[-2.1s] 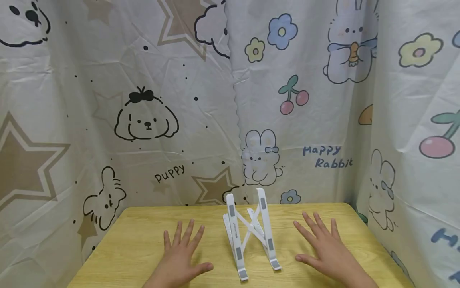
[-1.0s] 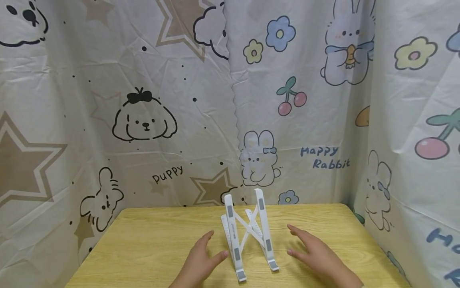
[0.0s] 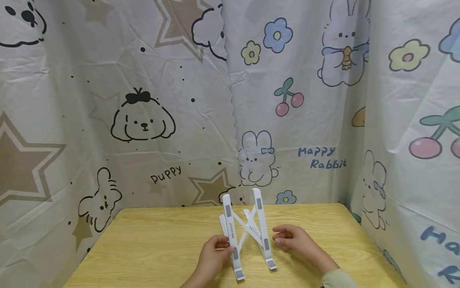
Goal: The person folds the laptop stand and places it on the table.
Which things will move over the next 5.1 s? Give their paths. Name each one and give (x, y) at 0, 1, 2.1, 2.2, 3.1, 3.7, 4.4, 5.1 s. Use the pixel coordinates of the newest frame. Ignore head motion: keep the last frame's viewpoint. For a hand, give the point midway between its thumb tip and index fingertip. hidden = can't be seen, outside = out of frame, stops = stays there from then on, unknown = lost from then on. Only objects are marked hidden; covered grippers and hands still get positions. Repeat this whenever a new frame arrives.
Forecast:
left hand: (231, 241) (232, 237) (231, 243) (232, 244) (234, 245) (237, 244) (240, 243) (243, 243)
right hand: (273, 233) (265, 235) (261, 243) (261, 244) (261, 244) (259, 245) (256, 244) (253, 244)

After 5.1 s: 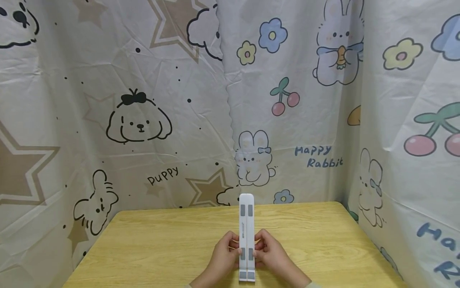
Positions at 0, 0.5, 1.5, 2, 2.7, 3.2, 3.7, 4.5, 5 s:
white folding laptop stand: (247, 237) (248, 238) (247, 237) (254, 237) (256, 236) (263, 239) (263, 238) (270, 242) (270, 244)
left hand: (241, 243) (242, 245) (245, 267) (243, 260) (246, 264) (243, 259) (248, 265) (247, 260) (267, 221)
right hand: (251, 244) (254, 242) (250, 197) (260, 198) (260, 198) (271, 203) (271, 203) (280, 210) (297, 228)

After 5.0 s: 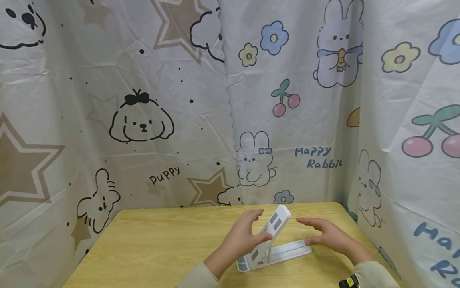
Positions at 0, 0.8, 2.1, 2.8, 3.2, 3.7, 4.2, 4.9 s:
white folding laptop stand: (270, 243) (273, 243) (265, 239) (263, 241) (263, 241) (257, 241) (254, 241) (251, 241)
left hand: (267, 220) (286, 211) (274, 210) (269, 211) (268, 211) (262, 212) (255, 213) (251, 213)
right hand: (297, 227) (299, 243) (297, 261) (285, 269) (283, 265) (268, 270) (262, 272) (258, 272)

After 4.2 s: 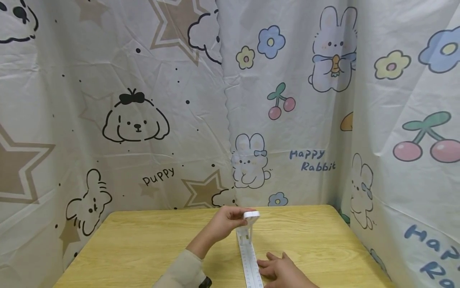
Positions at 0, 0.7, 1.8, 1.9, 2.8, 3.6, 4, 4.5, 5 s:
left hand: (251, 215) (246, 215) (236, 222) (236, 225) (239, 242) (239, 251) (240, 248) (239, 245) (240, 233)
right hand: (256, 274) (252, 274) (252, 234) (251, 234) (247, 239) (248, 250) (248, 246) (248, 245) (246, 230)

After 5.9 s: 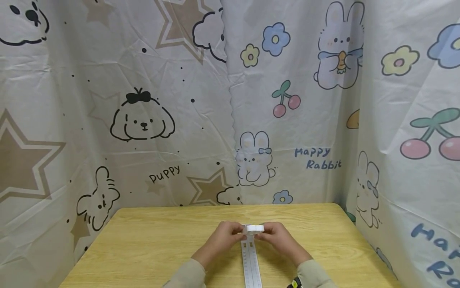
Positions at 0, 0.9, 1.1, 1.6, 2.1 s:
left hand: (247, 233) (247, 244) (246, 249) (249, 258) (248, 261)
right hand: (253, 232) (253, 243) (253, 247) (253, 255) (251, 258)

